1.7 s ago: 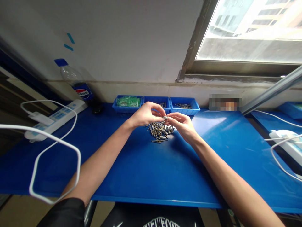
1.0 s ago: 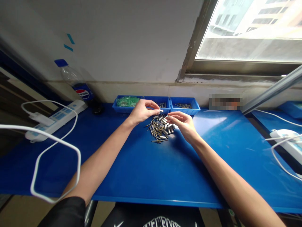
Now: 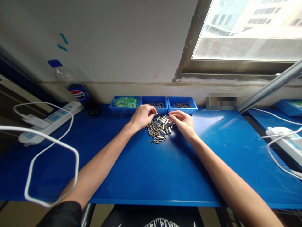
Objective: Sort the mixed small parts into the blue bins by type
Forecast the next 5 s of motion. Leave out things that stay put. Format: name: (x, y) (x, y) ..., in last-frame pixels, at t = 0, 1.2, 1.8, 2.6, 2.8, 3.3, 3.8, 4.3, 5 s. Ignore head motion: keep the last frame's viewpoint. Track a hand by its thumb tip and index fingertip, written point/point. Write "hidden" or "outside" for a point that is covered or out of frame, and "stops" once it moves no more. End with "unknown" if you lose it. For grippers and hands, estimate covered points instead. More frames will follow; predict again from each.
silver metal cylinder: hidden hidden hidden (163, 115) (156, 109) hidden hidden hidden hidden
thin metal pin: hidden hidden hidden hidden hidden hidden hidden (154, 115) (162, 118)
left hand: (155, 115)/(158, 115) (157, 113)/(160, 113) (152, 117)/(159, 116) (164, 116)/(161, 114) (159, 110)/(157, 108) (150, 115)/(152, 115) (144, 123)/(149, 121) (152, 117)/(155, 115) (159, 120)/(161, 119)

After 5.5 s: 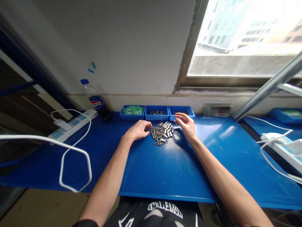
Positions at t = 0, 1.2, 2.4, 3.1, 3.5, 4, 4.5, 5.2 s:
thin metal pin: hidden hidden hidden hidden (153, 128) (159, 122) (163, 123) hidden
left hand: (150, 131)/(153, 129) (163, 125)/(161, 122) (162, 124)/(160, 121) (154, 127)/(156, 122) (152, 130)/(156, 126) (160, 123)/(158, 120) (163, 124)/(161, 122) (148, 133)/(154, 127)
right hand: (177, 118)/(176, 113) (166, 124)/(165, 123) (168, 123)/(166, 120) (173, 119)/(172, 112) (173, 120)/(172, 117) (170, 122)/(169, 120) (165, 125)/(164, 123) (174, 121)/(174, 114)

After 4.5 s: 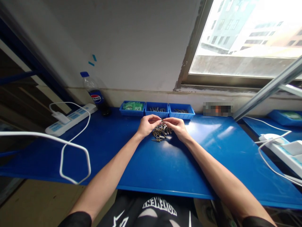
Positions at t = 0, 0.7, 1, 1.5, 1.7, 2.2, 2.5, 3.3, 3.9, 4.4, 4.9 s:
thin metal pin: hidden hidden (155, 119) (161, 121) (162, 120) (170, 115) hidden hidden hidden hidden hidden
left hand: (162, 121)/(160, 120) (147, 129)/(153, 124) (156, 122)/(156, 118) (163, 121)/(160, 121) (162, 121)/(160, 121) (152, 126)/(156, 125) (152, 126)/(156, 125) (152, 125)/(154, 126) (157, 121)/(158, 123) (156, 123)/(160, 122) (154, 123)/(157, 121)
right hand: (164, 122)/(163, 121) (173, 118)/(174, 112) (171, 119)/(170, 114) (163, 124)/(162, 121) (164, 123)/(163, 121) (170, 118)/(170, 113) (170, 118)/(169, 115) (170, 119)/(168, 115) (165, 122)/(164, 118) (170, 117)/(170, 112) (171, 118)/(171, 112)

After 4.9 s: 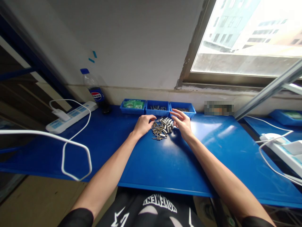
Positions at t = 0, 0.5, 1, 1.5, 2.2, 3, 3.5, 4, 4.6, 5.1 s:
thin metal pin: (155, 120) (161, 119) hidden hidden hidden hidden hidden hidden hidden hidden
thin metal pin: hidden hidden hidden (154, 118) (162, 119) hidden hidden hidden hidden hidden
left hand: (154, 121)/(158, 120) (160, 121)/(161, 117) (153, 125)/(158, 119) (154, 120)/(157, 116) (162, 120)/(161, 120) (153, 125)/(157, 122) (156, 124)/(158, 122) (155, 125)/(157, 122) (154, 125)/(156, 121) (157, 118)/(158, 115)
right hand: (172, 116)/(172, 110) (164, 122)/(163, 119) (171, 116)/(171, 111) (171, 116)/(171, 112) (166, 120)/(165, 119) (172, 115)/(171, 113) (172, 115)/(170, 114) stops

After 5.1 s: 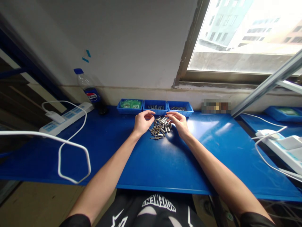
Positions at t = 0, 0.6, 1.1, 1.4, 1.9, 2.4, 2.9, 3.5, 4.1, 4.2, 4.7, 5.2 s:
thin metal pin: (154, 117) (161, 118) hidden hidden hidden hidden hidden hidden hidden hidden hidden hidden
thin metal pin: hidden hidden hidden hidden (161, 119) (172, 106) hidden hidden hidden hidden hidden hidden
thin metal pin: hidden hidden hidden hidden hidden hidden (155, 120) (161, 118) (164, 116) (168, 112) hidden hidden
thin metal pin: hidden hidden hidden hidden hidden hidden hidden hidden hidden hidden (154, 122) (160, 117)
left hand: (154, 118)/(155, 115) (161, 119)/(158, 119) (153, 124)/(156, 120) (150, 123)/(154, 119) (160, 120)/(160, 116) (157, 124)/(158, 123) (155, 121)/(157, 120) (163, 121)/(160, 118) (158, 121)/(158, 119) (156, 123)/(156, 120) (154, 123)/(156, 121) (161, 119)/(158, 116)
right hand: (168, 115)/(166, 114) (163, 119)/(163, 118) (171, 114)/(171, 109) (171, 114)/(171, 110) (166, 117)/(165, 115) (171, 114)/(171, 109) (171, 114)/(170, 110) (163, 121)/(162, 118) (166, 118)/(164, 116) (168, 116)/(168, 111) (170, 116)/(169, 110) (165, 118)/(164, 115)

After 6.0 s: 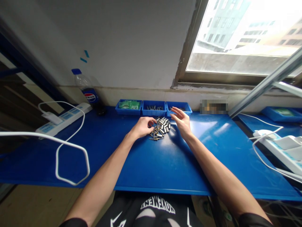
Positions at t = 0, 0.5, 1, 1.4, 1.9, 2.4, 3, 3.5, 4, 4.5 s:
thin metal pin: hidden hidden (154, 117) (158, 118) (166, 114) hidden hidden hidden hidden hidden
thin metal pin: hidden hidden hidden hidden hidden (151, 127) (158, 119) (168, 113) hidden hidden
thin metal pin: hidden hidden hidden hidden hidden hidden hidden hidden (152, 127) (160, 120)
left hand: (153, 128)/(157, 124) (150, 126)/(155, 123) (154, 117)/(154, 115) (159, 118)/(155, 115) (153, 127)/(157, 123) (150, 129)/(154, 127) (157, 121)/(157, 114) (154, 127)/(156, 125) (150, 128)/(154, 129) (159, 123)/(158, 116)
right hand: (171, 114)/(172, 108) (170, 115)/(170, 111) (167, 117)/(166, 113) (161, 121)/(160, 117) (167, 116)/(167, 113) (170, 116)/(169, 113) (163, 120)/(162, 116) (168, 116)/(168, 112) (169, 116)/(170, 110) (163, 120)/(161, 118)

